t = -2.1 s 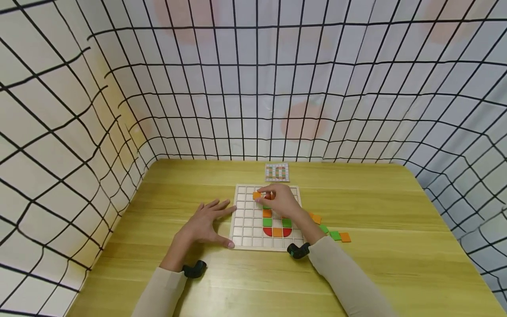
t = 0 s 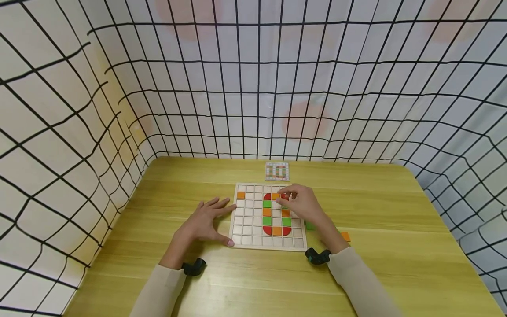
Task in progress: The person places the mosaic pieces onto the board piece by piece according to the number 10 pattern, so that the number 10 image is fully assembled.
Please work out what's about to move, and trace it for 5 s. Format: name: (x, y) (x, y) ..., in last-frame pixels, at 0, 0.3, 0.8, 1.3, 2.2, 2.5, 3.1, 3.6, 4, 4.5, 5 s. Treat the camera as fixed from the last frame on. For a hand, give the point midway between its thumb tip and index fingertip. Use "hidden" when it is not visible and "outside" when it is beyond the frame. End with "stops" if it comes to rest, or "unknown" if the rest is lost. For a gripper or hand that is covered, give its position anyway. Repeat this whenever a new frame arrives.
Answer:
green square tile: (322, 228) (322, 228) (322, 228) (327, 221) (328, 218) (328, 217) (313, 205) (287, 198) (263, 195) (252, 194) (250, 196)
right hand: (280, 197) (299, 203) (321, 216) (330, 214) (331, 219) (333, 217) (316, 206) (290, 199) (268, 196) (255, 194) (254, 195)

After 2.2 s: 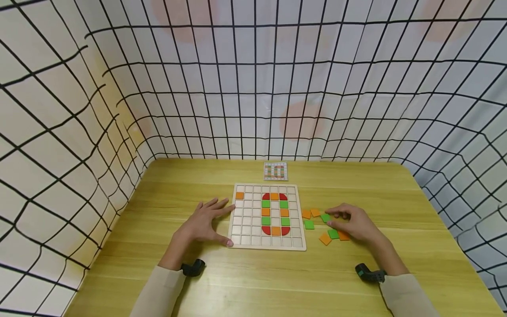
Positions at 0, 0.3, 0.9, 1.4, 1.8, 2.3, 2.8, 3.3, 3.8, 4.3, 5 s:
green square tile: (326, 217) (326, 216) (311, 204) (285, 198) (262, 195) (251, 194) stops
right hand: (329, 218) (331, 216) (315, 205) (289, 199) (266, 196) (254, 194) (252, 195) (260, 194) (285, 195) (315, 207) (341, 222)

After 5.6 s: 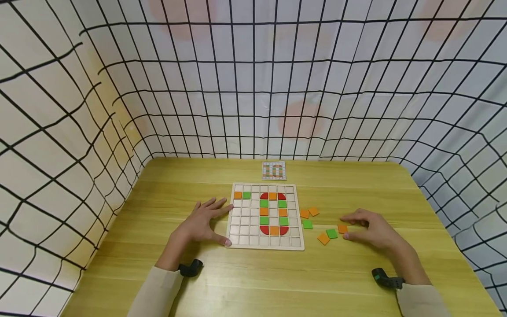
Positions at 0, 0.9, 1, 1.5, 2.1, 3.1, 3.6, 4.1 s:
orange square tile: (342, 229) (321, 211) (315, 209) (280, 199) (254, 200) (245, 202) stops
right hand: (344, 226) (323, 213) (316, 211) (282, 201) (255, 201) (249, 202) (266, 204) (297, 209)

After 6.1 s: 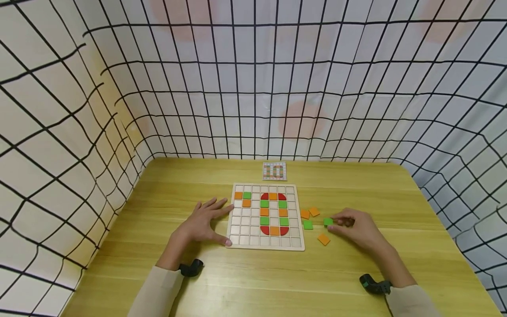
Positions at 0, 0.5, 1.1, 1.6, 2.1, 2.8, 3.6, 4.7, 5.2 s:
green square tile: (328, 222) (305, 214) (273, 210) (252, 209) (247, 211) stops
right hand: (331, 223) (309, 216) (276, 211) (255, 210) (250, 211) (250, 211) (280, 210) (323, 209) (323, 210)

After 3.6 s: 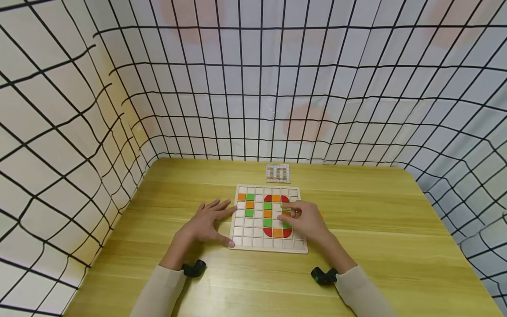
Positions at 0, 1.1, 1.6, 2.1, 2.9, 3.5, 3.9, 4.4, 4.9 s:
orange square tile: (319, 215) (319, 215) (319, 215) (321, 216) (307, 207) (271, 211) (256, 215) (250, 221) (249, 221)
right hand: (283, 212) (326, 212) (326, 213) (326, 216) (309, 209) (275, 213) (259, 216) (253, 221) (253, 222)

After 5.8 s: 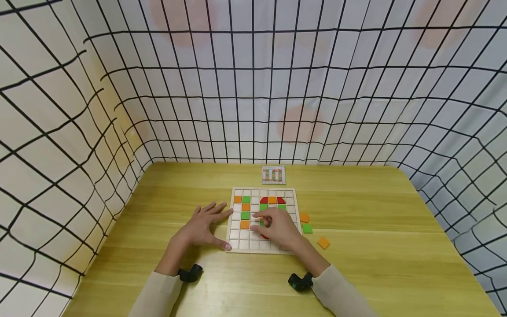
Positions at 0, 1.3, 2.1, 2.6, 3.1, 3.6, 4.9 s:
green square tile: (307, 229) (309, 229) (311, 226) (292, 216) (267, 221) (248, 229) (244, 234)
right hand: (255, 222) (313, 231) (314, 227) (295, 219) (271, 223) (251, 231) (259, 227)

